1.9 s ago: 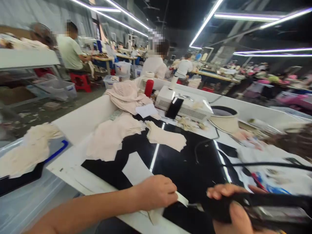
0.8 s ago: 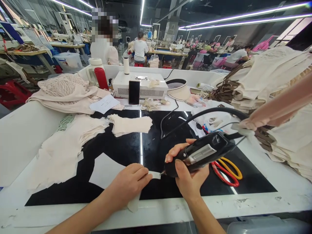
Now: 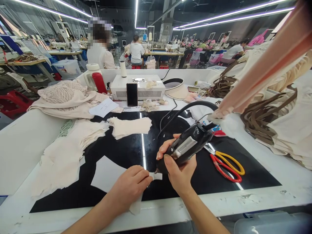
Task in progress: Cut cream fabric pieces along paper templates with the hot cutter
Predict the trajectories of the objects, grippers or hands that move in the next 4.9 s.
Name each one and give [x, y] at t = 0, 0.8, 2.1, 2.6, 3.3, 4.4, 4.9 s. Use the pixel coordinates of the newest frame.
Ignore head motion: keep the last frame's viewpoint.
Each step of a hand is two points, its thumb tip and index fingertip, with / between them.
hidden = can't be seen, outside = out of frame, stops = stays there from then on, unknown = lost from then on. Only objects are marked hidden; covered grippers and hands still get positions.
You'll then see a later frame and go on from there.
black handheld hot cutter: [186, 146] [192, 148] [197, 154] [205, 164] [209, 171] [196, 156] [190, 151]
cream fabric piece with paper template: [117, 179] [116, 180] [117, 180] [121, 178] [123, 176] [129, 175] [129, 175]
left hand: [148, 181]/[153, 180] [148, 180]/[153, 180] [142, 180]/[151, 179] [131, 185]/[146, 178] [136, 185]/[146, 180] [155, 217]/[156, 184] [155, 220]/[156, 186]
right hand: [161, 152]/[174, 139] [167, 152]/[180, 139] [168, 158]/[183, 145] [169, 166]/[186, 152] [170, 172]/[187, 158] [166, 160]/[180, 146] [161, 156]/[174, 142]

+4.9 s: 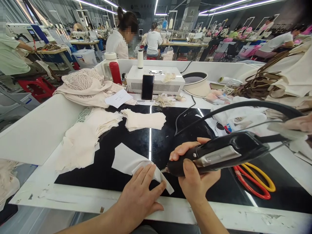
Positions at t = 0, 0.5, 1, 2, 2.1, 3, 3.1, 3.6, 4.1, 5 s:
black handheld hot cutter: [219, 155] [213, 150] [205, 148] [192, 140] [193, 138] [243, 164] [243, 165] [242, 166] [245, 168] [231, 154]
cream fabric piece with paper template: [138, 166] [139, 166] [140, 166] [140, 164] [141, 164] [150, 170] [151, 168] [150, 167] stops
left hand: [161, 213]/[165, 182] [160, 211]/[164, 183] [161, 210]/[164, 181] [153, 181]/[153, 170] [148, 173]/[148, 169] [157, 181]/[162, 183] [165, 185]/[169, 188] [164, 180]/[170, 178] [163, 181]/[169, 177] [162, 179]/[169, 176]
right hand: [181, 155]/[197, 141] [178, 151]/[193, 137] [173, 151]/[189, 138] [168, 142]/[181, 132] [170, 140]/[182, 132] [205, 165]/[216, 151] [204, 166]/[215, 153] [202, 165]/[214, 152] [202, 166]/[214, 152] [195, 153]/[206, 143]

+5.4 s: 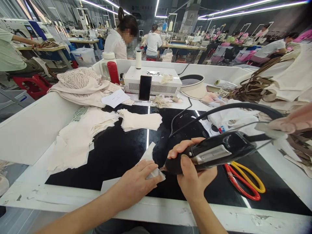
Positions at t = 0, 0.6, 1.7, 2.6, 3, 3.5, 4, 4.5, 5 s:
black handheld hot cutter: [213, 153] [217, 159] [227, 173] [226, 167] [214, 159] [208, 152] [209, 157] [213, 158] [213, 158]
cream fabric piece with paper template: [144, 166] [145, 170] [144, 176] [145, 176] [145, 176] [145, 176] [146, 188] [141, 186] [140, 186]
left hand: [155, 180]/[162, 177] [154, 181]/[158, 172] [150, 185]/[156, 176] [151, 186]/[158, 178] [153, 186]/[158, 177] [153, 185]/[158, 178] [148, 172]/[154, 170] [142, 163]/[155, 165] [139, 164]/[151, 169]
right hand: [180, 152]/[192, 142] [181, 159]/[195, 146] [181, 170]/[193, 160] [187, 165]/[199, 152] [179, 158]/[190, 148] [177, 150]/[188, 142] [179, 159]/[190, 146] stops

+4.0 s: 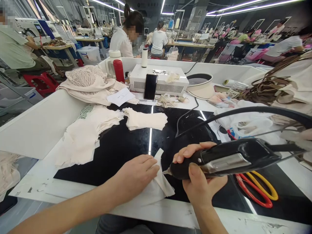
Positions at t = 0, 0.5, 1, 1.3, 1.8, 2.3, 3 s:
black handheld hot cutter: [222, 160] [227, 161] [227, 162] [227, 162] [221, 156] [210, 147] [206, 141]
cream fabric piece with paper template: [151, 187] [145, 185] stops
left hand: [153, 172]/[159, 169] [146, 163]/[160, 165] [144, 163]/[156, 169] [143, 166]/[156, 172] [145, 167]/[157, 172] [148, 168]/[157, 172] [142, 165]/[156, 170]
right hand: [189, 161]/[201, 147] [188, 162]/[202, 148] [187, 161]/[201, 149] [186, 161]/[202, 149] [185, 155]/[199, 143] [180, 147]/[193, 138] [178, 141]/[191, 131]

